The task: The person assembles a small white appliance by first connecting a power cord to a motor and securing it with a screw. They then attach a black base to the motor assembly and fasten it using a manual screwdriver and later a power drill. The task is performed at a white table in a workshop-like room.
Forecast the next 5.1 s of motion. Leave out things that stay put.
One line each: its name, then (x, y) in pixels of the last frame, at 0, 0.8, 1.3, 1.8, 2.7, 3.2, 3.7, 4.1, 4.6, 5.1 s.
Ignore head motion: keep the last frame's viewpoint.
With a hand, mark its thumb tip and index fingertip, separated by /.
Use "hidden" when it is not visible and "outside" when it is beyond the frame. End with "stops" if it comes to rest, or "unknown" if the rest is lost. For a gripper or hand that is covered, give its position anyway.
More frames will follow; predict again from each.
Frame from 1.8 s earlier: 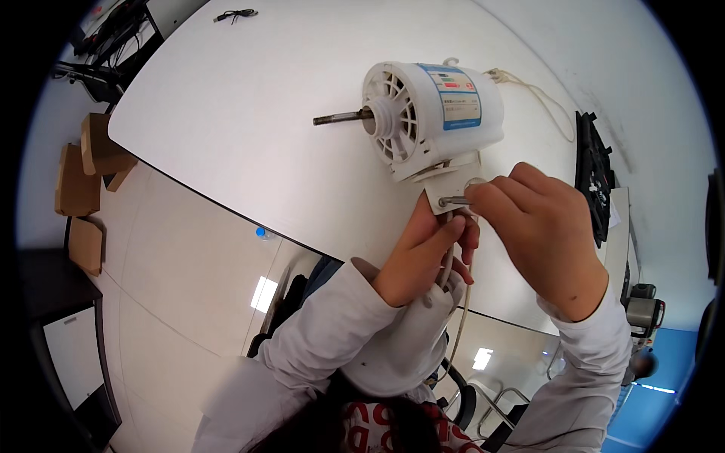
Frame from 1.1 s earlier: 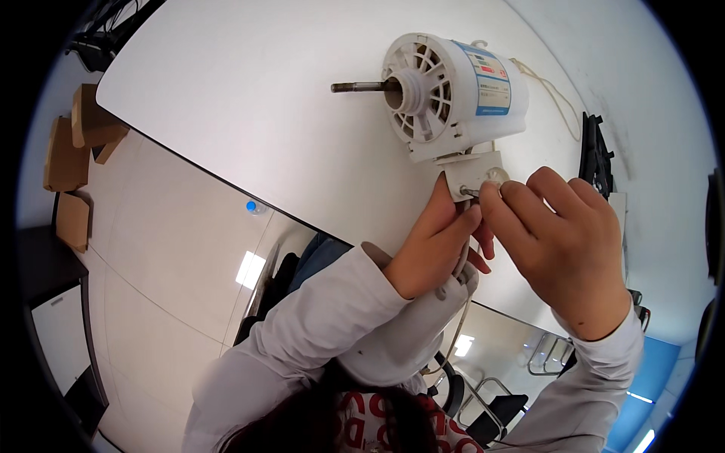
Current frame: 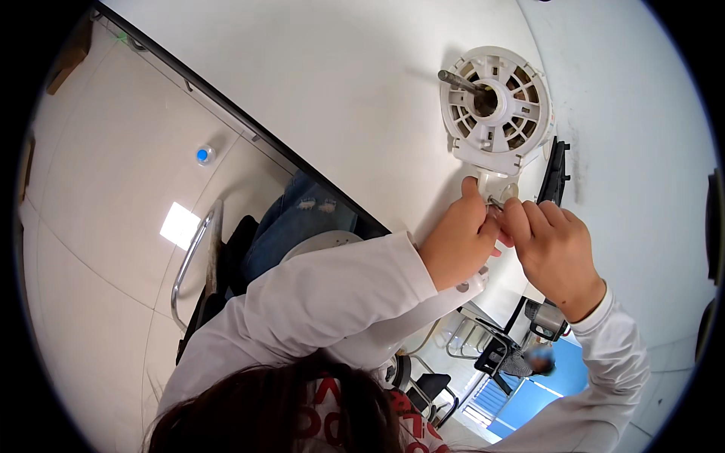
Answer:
metal screwdriver bit: (497, 204) (511, 215) (512, 215) (513, 215) (508, 217) (507, 222) (511, 225) (507, 216) (495, 219) (496, 211)
left hand: (492, 218)/(491, 202) (491, 224)/(490, 213) (495, 236)/(501, 205) (497, 227)/(509, 200) (498, 237)/(509, 195) (495, 243)/(507, 194) (492, 248)/(503, 192) (491, 243)/(500, 207) (487, 242)/(488, 220) (492, 233)/(500, 214)
right hand: (518, 225)/(521, 218) (509, 200)/(509, 223) (509, 229)/(513, 222) (517, 203)/(514, 224) (515, 209)/(500, 233) (510, 218)/(504, 234) (516, 214)/(507, 247) (518, 214)/(518, 242) (510, 251)/(518, 243) (526, 225)/(531, 216)

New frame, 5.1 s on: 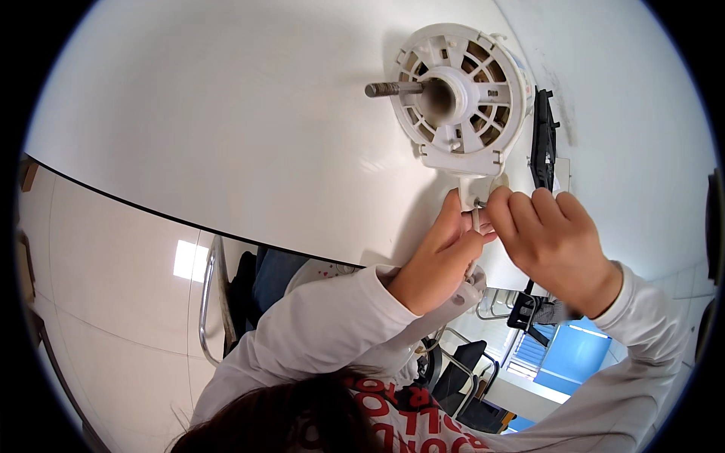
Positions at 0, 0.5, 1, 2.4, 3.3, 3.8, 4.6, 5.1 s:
metal screwdriver bit: (483, 205) (488, 204) (482, 206) (494, 223) (482, 207) (482, 204) (480, 198) (506, 211)
left hand: (482, 231)/(488, 205) (473, 202)/(490, 198) (452, 194)/(488, 206) (469, 198)/(495, 204) (468, 205)/(484, 186) (470, 201)/(488, 192) (465, 190)/(486, 187) (469, 198)/(490, 185)
right hand: (518, 213)/(522, 204) (499, 222)/(519, 219) (493, 212)/(496, 239) (492, 214)/(495, 250) (510, 232)/(516, 228) (521, 206)/(512, 196) (503, 212)/(506, 198) (522, 224)/(523, 205)

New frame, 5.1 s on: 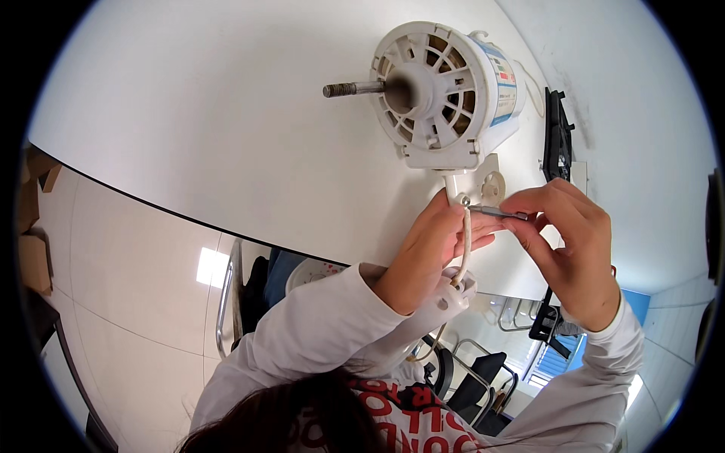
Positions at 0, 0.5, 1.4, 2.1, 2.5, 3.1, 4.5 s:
metal screwdriver bit: (497, 212) (492, 208) (468, 206) (470, 213) (467, 218) (472, 226) hidden
small silver screw: (466, 202) (462, 199) (455, 200) (432, 196) hidden hidden hidden
left hand: (459, 200)/(486, 188) (457, 203)/(484, 191) (462, 205)/(479, 183) (445, 227)/(424, 192) (441, 220)/(426, 205) (432, 224)/(421, 212) (446, 224)/(463, 178)
right hand: (515, 225)/(514, 204) (511, 222)/(514, 204) (498, 235)/(498, 220) (461, 213)/(481, 208) (459, 217)/(476, 213) (467, 232)/(471, 223) (470, 239)/(476, 227)

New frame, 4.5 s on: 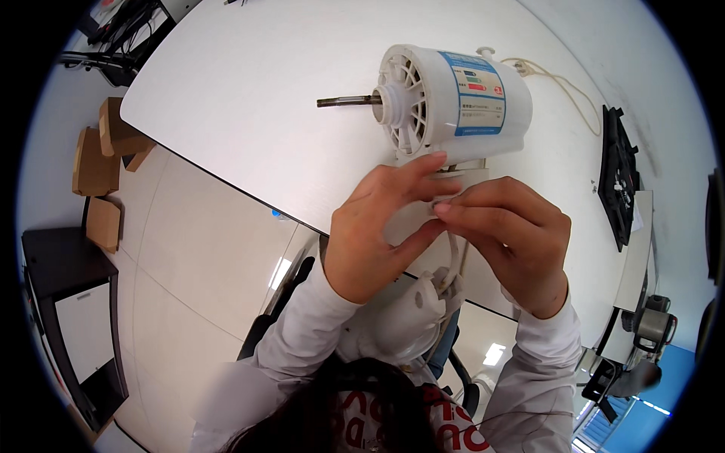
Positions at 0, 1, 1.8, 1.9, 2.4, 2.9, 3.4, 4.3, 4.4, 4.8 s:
metal screwdriver bit: hidden (460, 215) (464, 227) (471, 226) hidden hidden hidden (593, 203) stops
small silver screw: hidden hidden hidden hidden (444, 193) (553, 197) (592, 201) (589, 186) stops
left hand: (440, 218)/(443, 167) (443, 217)/(446, 167) (442, 211)/(444, 163) (445, 212)/(447, 165) (423, 196)/(397, 135) (425, 195)/(423, 149) (370, 272)/(373, 236) (424, 302)/(402, 247) stops
right hand: (459, 232)/(451, 212) (453, 233)/(462, 197) (457, 237)/(455, 221) (456, 239)/(460, 220) (555, 198)/(527, 165) (465, 232)/(470, 204) (587, 210)/(596, 205) (591, 196)/(593, 189) stops

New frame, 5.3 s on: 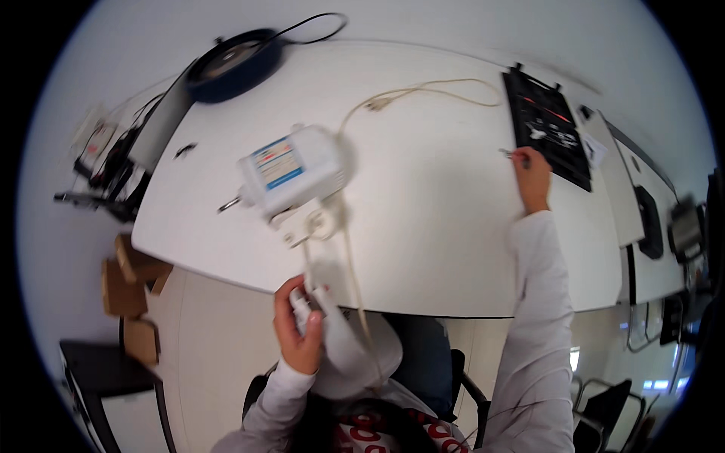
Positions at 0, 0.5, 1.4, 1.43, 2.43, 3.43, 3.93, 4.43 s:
white fan motor: (290, 170) (290, 170) (290, 170) (290, 170) (294, 121) (305, 103) (336, 68) (318, 75)
white fan stand with black-bottomed base: (346, 345) (344, 347) (323, 376) (322, 376) (333, 305) (248, 318) (281, 205) (278, 186)
left hand: (317, 312)/(302, 279) (319, 312)/(308, 277) (273, 263)/(307, 250) (273, 261)/(307, 249) (264, 174)/(299, 185) (258, 161)/(289, 182) (274, 82)/(296, 105) (274, 64)/(285, 86)
right hand: (518, 155)/(520, 153) (518, 152)/(521, 149) (483, 174)/(477, 173) (472, 173)/(466, 175) (330, 115)/(312, 129) (341, 101)/(327, 114) (355, 66)/(348, 84) (314, 152)/(300, 150)

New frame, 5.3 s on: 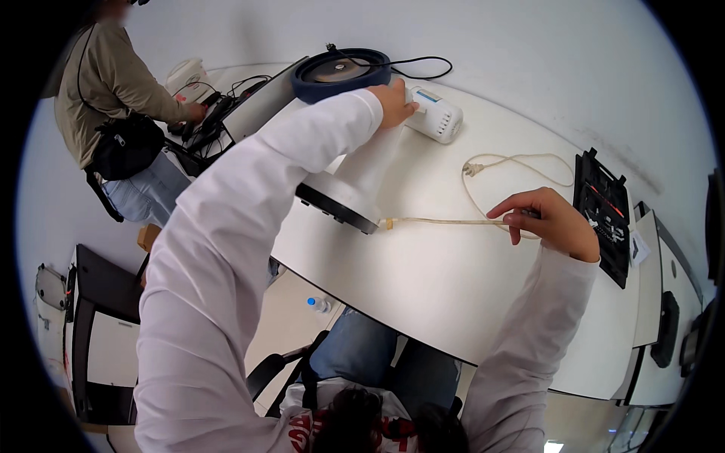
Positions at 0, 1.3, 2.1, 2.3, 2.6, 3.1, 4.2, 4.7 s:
white fan stand with black-bottomed base: (349, 190) (375, 225) (352, 241) (396, 257) (404, 250) (416, 246) (415, 238) (415, 238)
metal screwdriver bit: hidden (495, 259) hidden hidden hidden (453, 395) (414, 393) (442, 378)
cream power cord with plug: (481, 210) (481, 181) stops
left hand: (412, 105)/(391, 90) (355, 209)/(343, 157) (284, 265)/(290, 235) (334, 303)/(318, 263) (353, 286)/(335, 245) (365, 294)/(344, 237) (402, 387)/(401, 378) (374, 343)/(319, 304)
right hand: (506, 220)/(496, 220) (489, 243)/(484, 242) (424, 302)/(449, 263) (454, 293)/(478, 267) (483, 353)/(485, 334) (444, 384)/(438, 372) (414, 405)/(431, 397) (433, 384)/(443, 374)

